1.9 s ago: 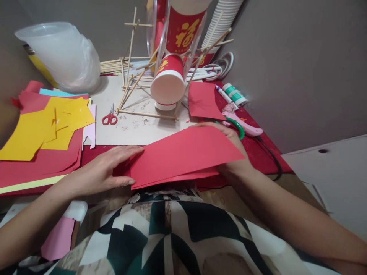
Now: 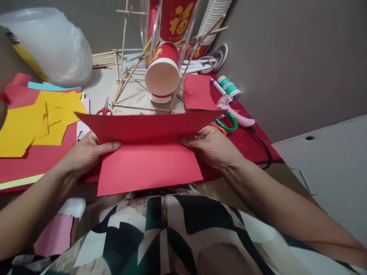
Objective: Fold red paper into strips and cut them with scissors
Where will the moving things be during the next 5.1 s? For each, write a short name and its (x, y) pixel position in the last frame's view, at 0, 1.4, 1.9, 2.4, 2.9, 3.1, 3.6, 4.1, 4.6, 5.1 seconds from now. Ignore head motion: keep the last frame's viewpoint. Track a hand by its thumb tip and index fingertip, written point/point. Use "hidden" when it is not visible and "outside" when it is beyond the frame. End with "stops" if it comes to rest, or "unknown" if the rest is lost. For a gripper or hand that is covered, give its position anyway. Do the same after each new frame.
folded red paper sheet: (150, 149) (161, 157) (162, 159) (162, 157) (164, 158) (163, 159) (163, 159) (161, 159) (158, 159) (150, 161)
left hand: (125, 143)/(128, 133) (159, 162)/(166, 138) (160, 164)/(167, 141) (160, 164)/(167, 142) (161, 166)/(167, 141) (161, 166)/(167, 141) (160, 166)/(166, 142) (161, 167)/(166, 142) (153, 168)/(158, 144) (128, 168)/(131, 147)
right hand: (178, 141)/(176, 132) (180, 139)/(169, 140) (181, 140)/(171, 141) (196, 141)/(183, 139) (186, 159)/(173, 147) (171, 165)/(166, 143) (178, 163)/(172, 145) (170, 162)/(166, 142) (170, 160)/(167, 140) (172, 159)/(168, 140)

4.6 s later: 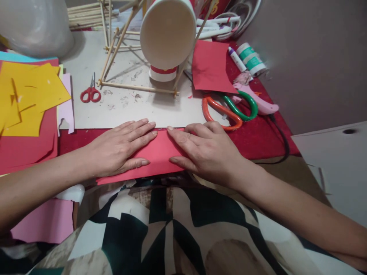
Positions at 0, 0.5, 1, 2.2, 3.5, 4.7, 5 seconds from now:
folded red paper sheet: (156, 154) (147, 156) (149, 157) (139, 126) (138, 145) stops
left hand: (149, 164)/(156, 134) (120, 165)/(124, 139) (116, 149)/(106, 144) (100, 85)/(102, 101) (120, 108)/(120, 120) (118, 99)/(118, 119) (122, 110)/(117, 119)
right hand: (170, 154)/(167, 131) (172, 153)/(168, 131) (181, 148)/(174, 129) (151, 118)/(170, 132) (108, 114)/(143, 122) (121, 116)/(139, 126) (120, 118)/(139, 127)

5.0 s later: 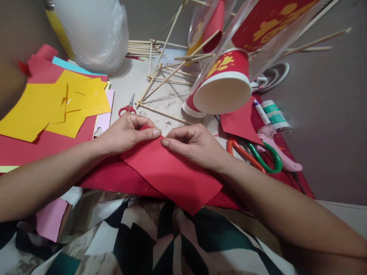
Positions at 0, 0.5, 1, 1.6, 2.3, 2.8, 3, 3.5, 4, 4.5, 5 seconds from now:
folded red paper sheet: (170, 171) (152, 149) (153, 113) (148, 110) (147, 109) (153, 124) (157, 144) (162, 165) (164, 162) (169, 163) (178, 167)
left hand: (166, 136)/(155, 140) (138, 105)/(131, 111) (98, 51)/(120, 81) (143, 104)/(143, 103) (150, 110)/(148, 107) (122, 82)/(124, 88) (103, 66)/(102, 69) (176, 151)/(164, 159) (178, 139)/(165, 152) (198, 132)/(182, 149) (191, 140)/(167, 155)
right hand: (161, 142)/(175, 154) (169, 146)/(194, 155) (186, 124)/(196, 140) (180, 123)/(186, 143) (173, 129)/(182, 145) (177, 129)/(186, 144) (177, 140)/(202, 152) (174, 163)/(199, 167) (185, 139)/(185, 148) (196, 135)/(196, 141) (212, 137)/(213, 149)

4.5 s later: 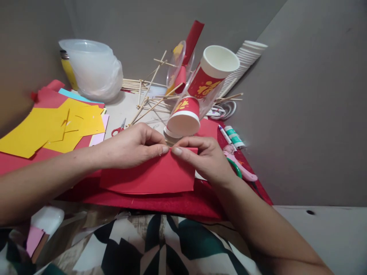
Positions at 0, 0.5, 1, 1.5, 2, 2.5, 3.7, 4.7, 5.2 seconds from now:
folded red paper sheet: (150, 173) (156, 175) (184, 170) (188, 172) (170, 176) (162, 180) (144, 186) (146, 186) (157, 163)
left hand: (169, 149)/(160, 162) (164, 155)/(148, 166) (140, 147)/(129, 155) (143, 123)/(140, 147) (148, 152)/(128, 159) (147, 155)/(135, 159) (162, 164)/(152, 173) (162, 164)/(153, 172) (143, 144)/(130, 150)
right hand: (168, 152)/(171, 156) (178, 153)/(181, 162) (217, 151)/(221, 158) (217, 153)/(223, 160) (195, 158)/(199, 162) (182, 163)/(184, 166) (160, 162)/(167, 171) (164, 161)/(169, 165) (180, 144)/(186, 150)

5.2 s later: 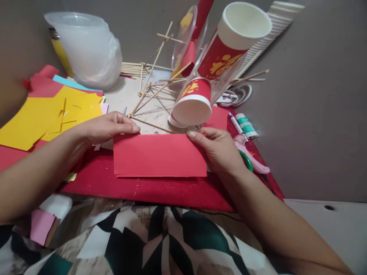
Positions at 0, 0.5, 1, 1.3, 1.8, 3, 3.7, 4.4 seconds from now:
folded red paper sheet: (159, 155) (154, 158) (164, 162) (166, 159) (166, 163) (167, 167) (168, 172) (168, 176)
left hand: (144, 134)/(130, 141) (128, 138)/(124, 136) (144, 128)/(142, 134) (133, 130)/(140, 127) (140, 135)/(144, 128) (148, 138)/(148, 136) (151, 143)/(152, 143) (151, 146)/(155, 149)
right hand: (185, 134)/(192, 140) (179, 144)/(181, 150) (174, 151)/(178, 158) (179, 147)/(181, 154) (178, 149)/(182, 156) (169, 144)/(181, 159) (156, 144)/(166, 160) (154, 144)/(159, 160)

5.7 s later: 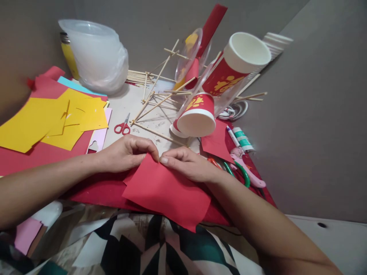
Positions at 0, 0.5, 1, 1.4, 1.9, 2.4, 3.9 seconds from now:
folded red paper sheet: (167, 191) (169, 191) (168, 193) (166, 191) (166, 191) (159, 183) (157, 194)
left hand: (156, 160)/(157, 165) (147, 151)/(158, 150) (159, 158)/(154, 163) (157, 156)/(154, 161) (160, 161)/(153, 162) (155, 150)/(146, 154) (156, 171)/(146, 177)
right hand: (158, 162)/(171, 172) (159, 161)/(173, 171) (158, 161)/(171, 171) (156, 156)/(171, 168) (155, 159)/(170, 168) (157, 163)/(173, 173) (151, 176)/(171, 180)

